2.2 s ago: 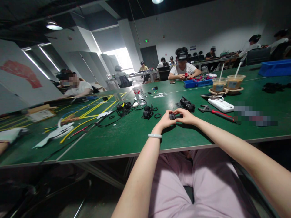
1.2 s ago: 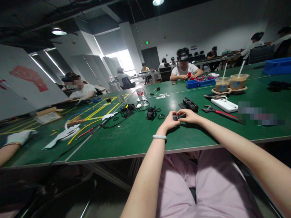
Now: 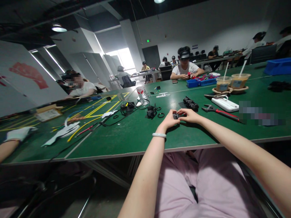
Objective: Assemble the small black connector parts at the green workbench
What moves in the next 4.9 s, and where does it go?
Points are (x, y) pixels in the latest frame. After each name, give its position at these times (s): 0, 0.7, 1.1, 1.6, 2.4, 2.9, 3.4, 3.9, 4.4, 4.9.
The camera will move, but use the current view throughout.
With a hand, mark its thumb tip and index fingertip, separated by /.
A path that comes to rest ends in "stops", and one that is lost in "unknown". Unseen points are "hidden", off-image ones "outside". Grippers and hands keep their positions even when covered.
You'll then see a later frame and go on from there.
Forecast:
left hand: (179, 121)/(177, 113) (179, 121)/(178, 113) (179, 121)/(178, 113) (179, 121)/(177, 112) (170, 123)/(159, 119) unknown
right hand: (180, 119)/(177, 114) (179, 117)/(177, 115) (179, 117)/(177, 115) (180, 117)/(177, 113) (165, 135)/(156, 134) (166, 131)/(157, 126) (174, 121)/(168, 110) (181, 121)/(176, 112) stops

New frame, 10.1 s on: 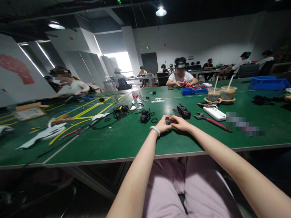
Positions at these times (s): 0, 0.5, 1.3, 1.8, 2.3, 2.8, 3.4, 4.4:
left hand: (171, 128)/(170, 118) (172, 128)/(171, 118) (169, 123)/(169, 116) (168, 124)/(168, 120) (169, 124)/(168, 120) (169, 124)/(168, 120) (169, 124)/(168, 121) (171, 136)/(169, 129)
right hand: (172, 126)/(170, 121) (173, 126)/(170, 122) (171, 124)/(170, 120) (171, 124)/(170, 120) (171, 125)/(170, 120) (171, 125)/(171, 120) (171, 125)/(170, 121) (177, 113)/(176, 115)

